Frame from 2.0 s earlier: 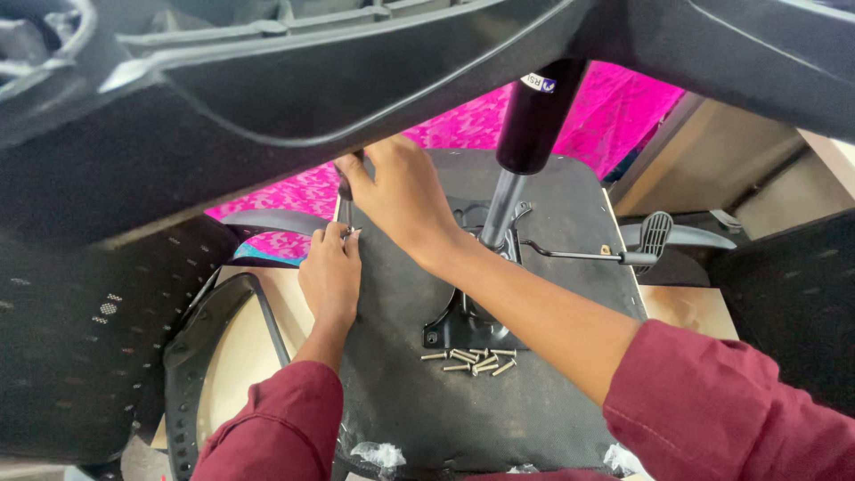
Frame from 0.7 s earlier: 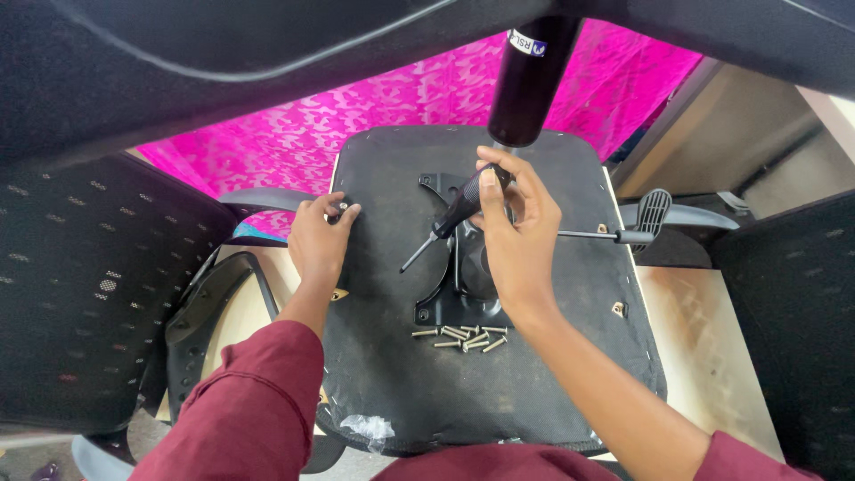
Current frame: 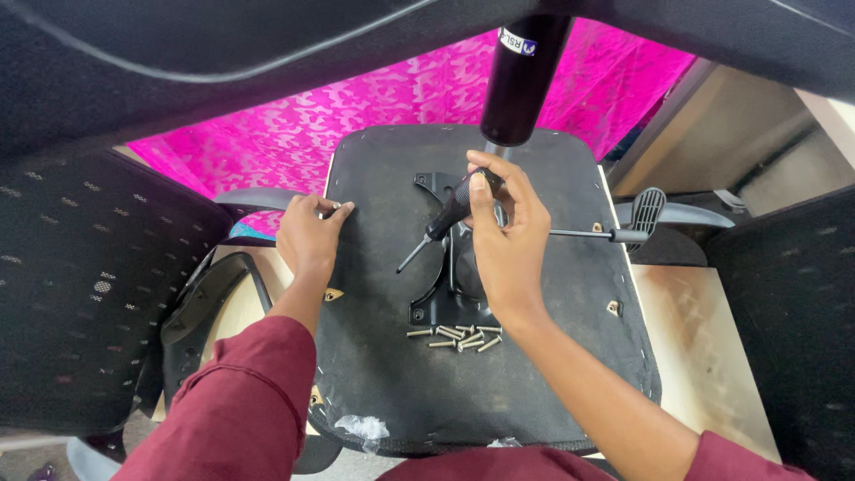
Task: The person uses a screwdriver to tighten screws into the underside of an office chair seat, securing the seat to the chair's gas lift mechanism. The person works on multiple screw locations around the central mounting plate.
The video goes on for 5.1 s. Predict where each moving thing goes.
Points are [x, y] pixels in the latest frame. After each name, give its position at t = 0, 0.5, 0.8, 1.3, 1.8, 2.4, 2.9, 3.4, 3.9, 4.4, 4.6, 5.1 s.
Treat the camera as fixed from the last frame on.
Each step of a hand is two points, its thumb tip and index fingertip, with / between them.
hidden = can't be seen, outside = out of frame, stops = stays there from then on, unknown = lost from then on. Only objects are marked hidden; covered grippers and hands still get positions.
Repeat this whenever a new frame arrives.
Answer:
left hand: [350, 207]/[332, 211] [347, 210]/[338, 202] [350, 206]/[331, 212] [346, 214]/[343, 197] [347, 207]/[330, 211] [346, 210]/[335, 203] [348, 207]/[331, 214] [345, 208]/[344, 200] [346, 207]/[334, 208] [347, 205]/[327, 212] [347, 205]/[337, 198] [346, 209]/[332, 214]

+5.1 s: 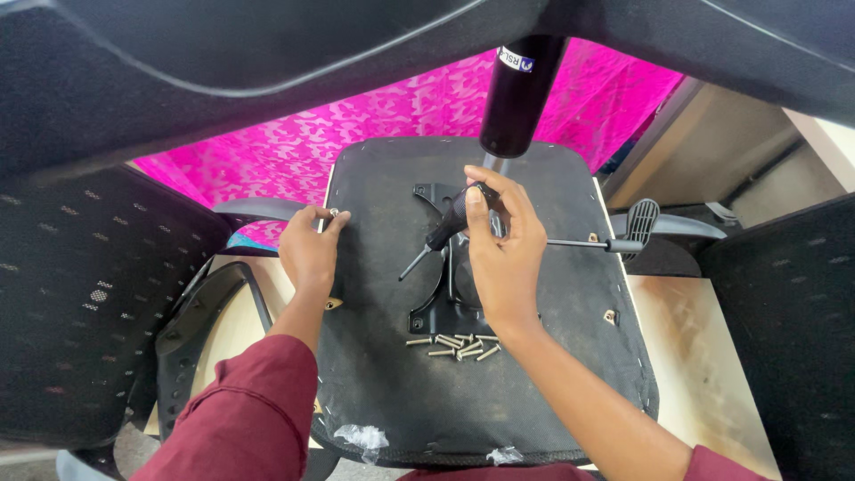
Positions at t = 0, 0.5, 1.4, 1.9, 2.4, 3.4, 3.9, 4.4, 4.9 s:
black-handled screwdriver: [448, 227] [467, 230] [610, 327] [605, 335] [604, 336] [604, 338] [605, 336] [596, 322] [621, 273]
silver screw: [323, 222] [357, 257] [430, 334] hidden hidden [427, 332] stops
silver screw: hidden hidden hidden hidden [504, 341] [539, 317] [537, 307] [545, 315] [550, 319]
left hand: [345, 220]/[331, 225] [405, 278]/[397, 261] [442, 349]/[432, 329] [474, 353]/[469, 332] [509, 351]/[499, 343] [543, 320]/[541, 307] [539, 312]/[535, 301] [547, 320]/[543, 310] [549, 322]/[545, 314]
right hand: [469, 193]/[468, 173] [532, 181]/[528, 161] [638, 273]/[622, 268] [629, 281]/[614, 267] [631, 280]/[614, 267] [633, 284]/[614, 266] [635, 283]/[615, 265] [650, 265]/[640, 252] [663, 215]/[671, 213]

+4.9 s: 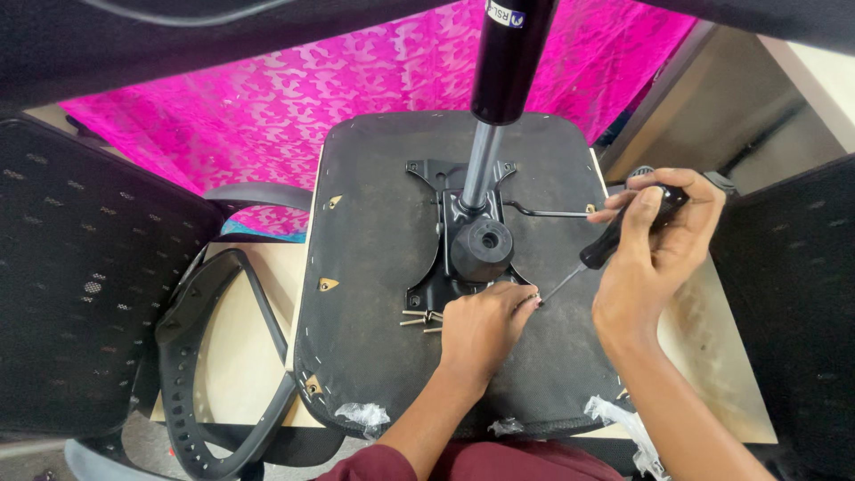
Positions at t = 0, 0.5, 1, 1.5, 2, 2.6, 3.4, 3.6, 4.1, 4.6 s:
black-handled screwdriver: [604, 247] [586, 245] [576, 255] stops
right hand: [646, 187]/[653, 184] [611, 198]/[620, 182] [604, 242]/[598, 200] [625, 232]/[619, 194] [587, 219]/[601, 194] [615, 235]/[611, 199] [597, 224]/[614, 194] [605, 223]/[617, 190] [622, 220]/[622, 187] [596, 211]/[608, 185]

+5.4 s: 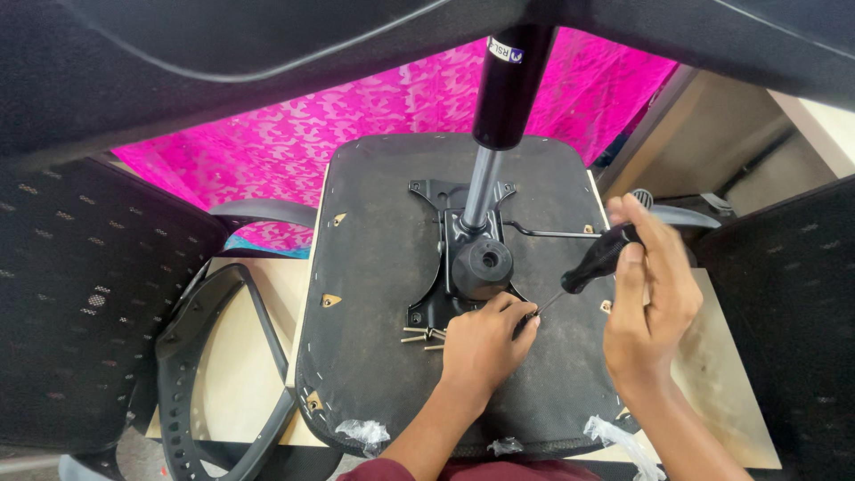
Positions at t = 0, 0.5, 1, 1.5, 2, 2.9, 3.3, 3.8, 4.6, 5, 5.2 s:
right hand: [628, 254]/[633, 212] [601, 242]/[622, 219] [618, 245]/[623, 220] [625, 236]/[625, 211] [602, 237]/[617, 216] [597, 238]/[611, 211] [584, 244]/[606, 218] [615, 257]/[611, 219] [584, 246]/[605, 222] [622, 243]/[616, 212] [601, 242]/[614, 225]

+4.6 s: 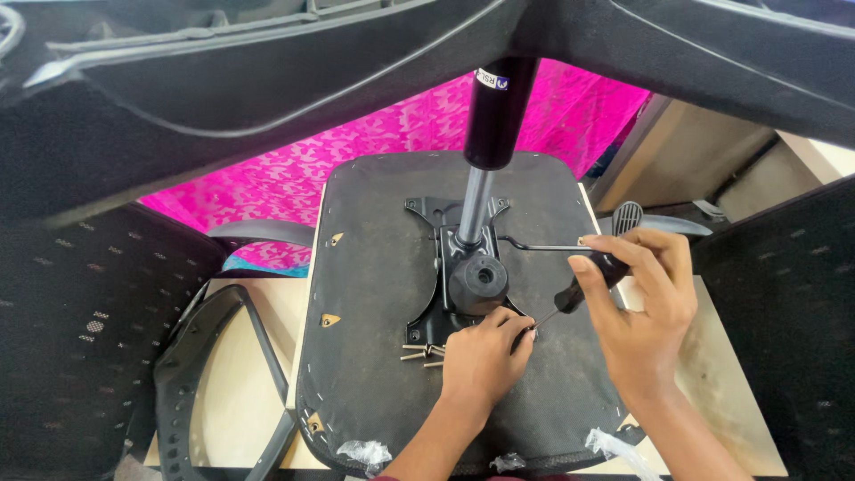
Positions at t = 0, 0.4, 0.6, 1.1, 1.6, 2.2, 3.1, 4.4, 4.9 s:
right hand: [575, 259]/[594, 236] [610, 257]/[603, 227] [591, 256]/[603, 238] [611, 268]/[610, 224] [578, 259]/[602, 238] [587, 254]/[598, 230] [611, 262]/[606, 224] [602, 263]/[595, 231] [576, 264]/[588, 232]

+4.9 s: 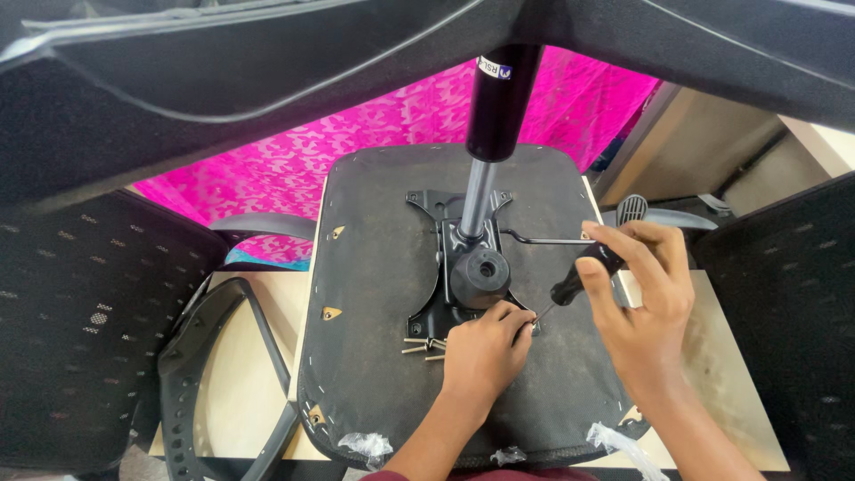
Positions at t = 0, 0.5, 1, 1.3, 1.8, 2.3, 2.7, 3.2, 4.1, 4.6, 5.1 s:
right hand: [581, 257]/[594, 225] [603, 247]/[608, 216] [585, 254]/[593, 218] [578, 259]/[592, 226] [603, 256]/[598, 220] [579, 259]/[588, 228] [596, 261]/[592, 224] [582, 253]/[589, 219] [570, 254]/[584, 224] [585, 258]/[587, 220] [577, 260]/[583, 217]

